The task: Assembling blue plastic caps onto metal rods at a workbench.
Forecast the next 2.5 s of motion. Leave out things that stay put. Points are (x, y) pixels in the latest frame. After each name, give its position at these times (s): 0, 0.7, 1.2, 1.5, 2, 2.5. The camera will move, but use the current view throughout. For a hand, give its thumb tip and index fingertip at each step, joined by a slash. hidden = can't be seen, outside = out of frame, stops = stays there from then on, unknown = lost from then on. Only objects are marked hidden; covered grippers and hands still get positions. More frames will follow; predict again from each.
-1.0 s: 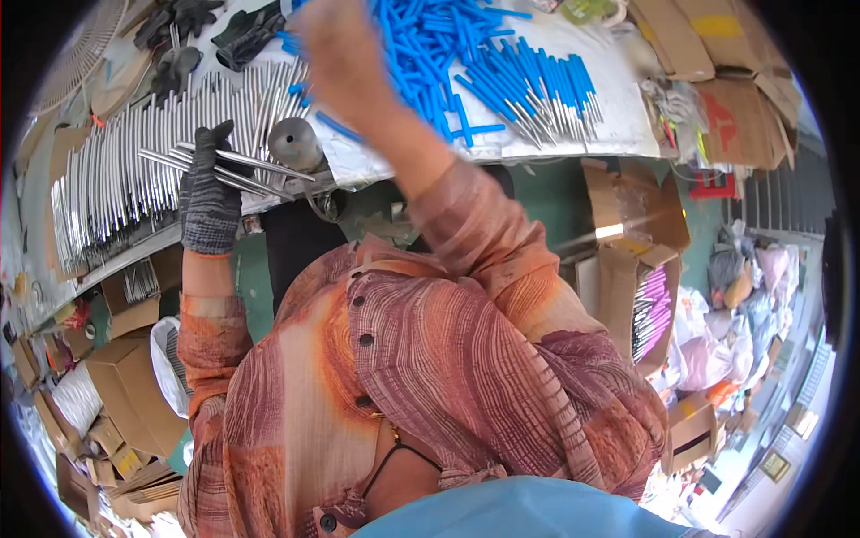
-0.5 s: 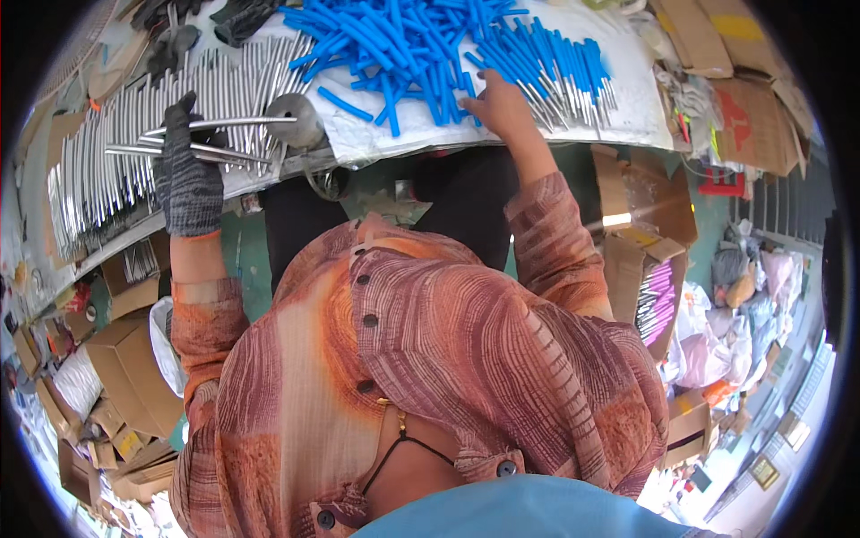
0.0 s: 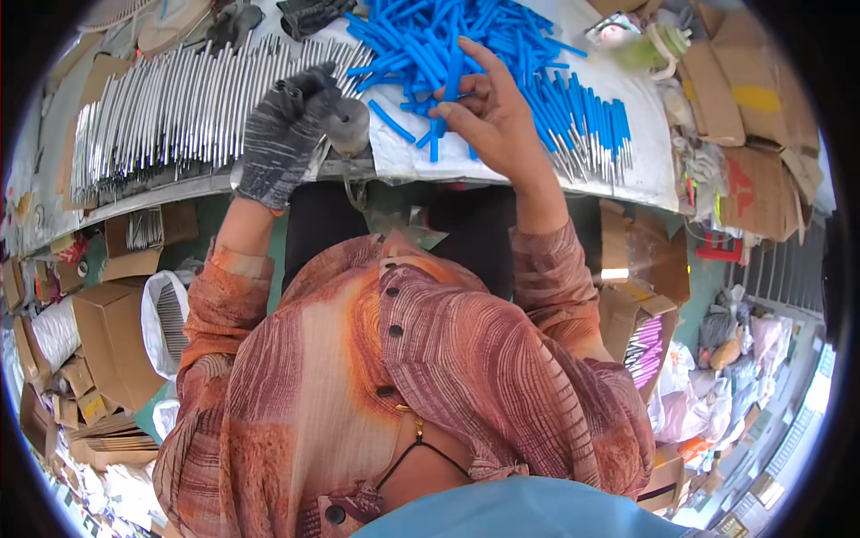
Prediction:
bunch of metal rods: (293, 102) (297, 130) (280, 140) (268, 126) (250, 103) (313, 95)
blue plastic cap: (453, 75) (339, 94) (394, 20) (600, 114) hidden hidden
blue plastic cap: (521, 153) (521, 153) (521, 153) (521, 153) (526, 123) (424, 63)
left hand: (331, 95)/(327, 70) (329, 100)/(337, 88) (263, 92)/(294, 94) (244, 84)/(271, 80) (241, 68)/(256, 60) (343, 94)/(348, 78)
right hand: (444, 113)/(460, 51) (330, 67)/(331, 49) (394, 26)/(386, 26) (588, 111)/(600, 107) (529, 135)/(527, 124) (448, 63)/(466, 38)

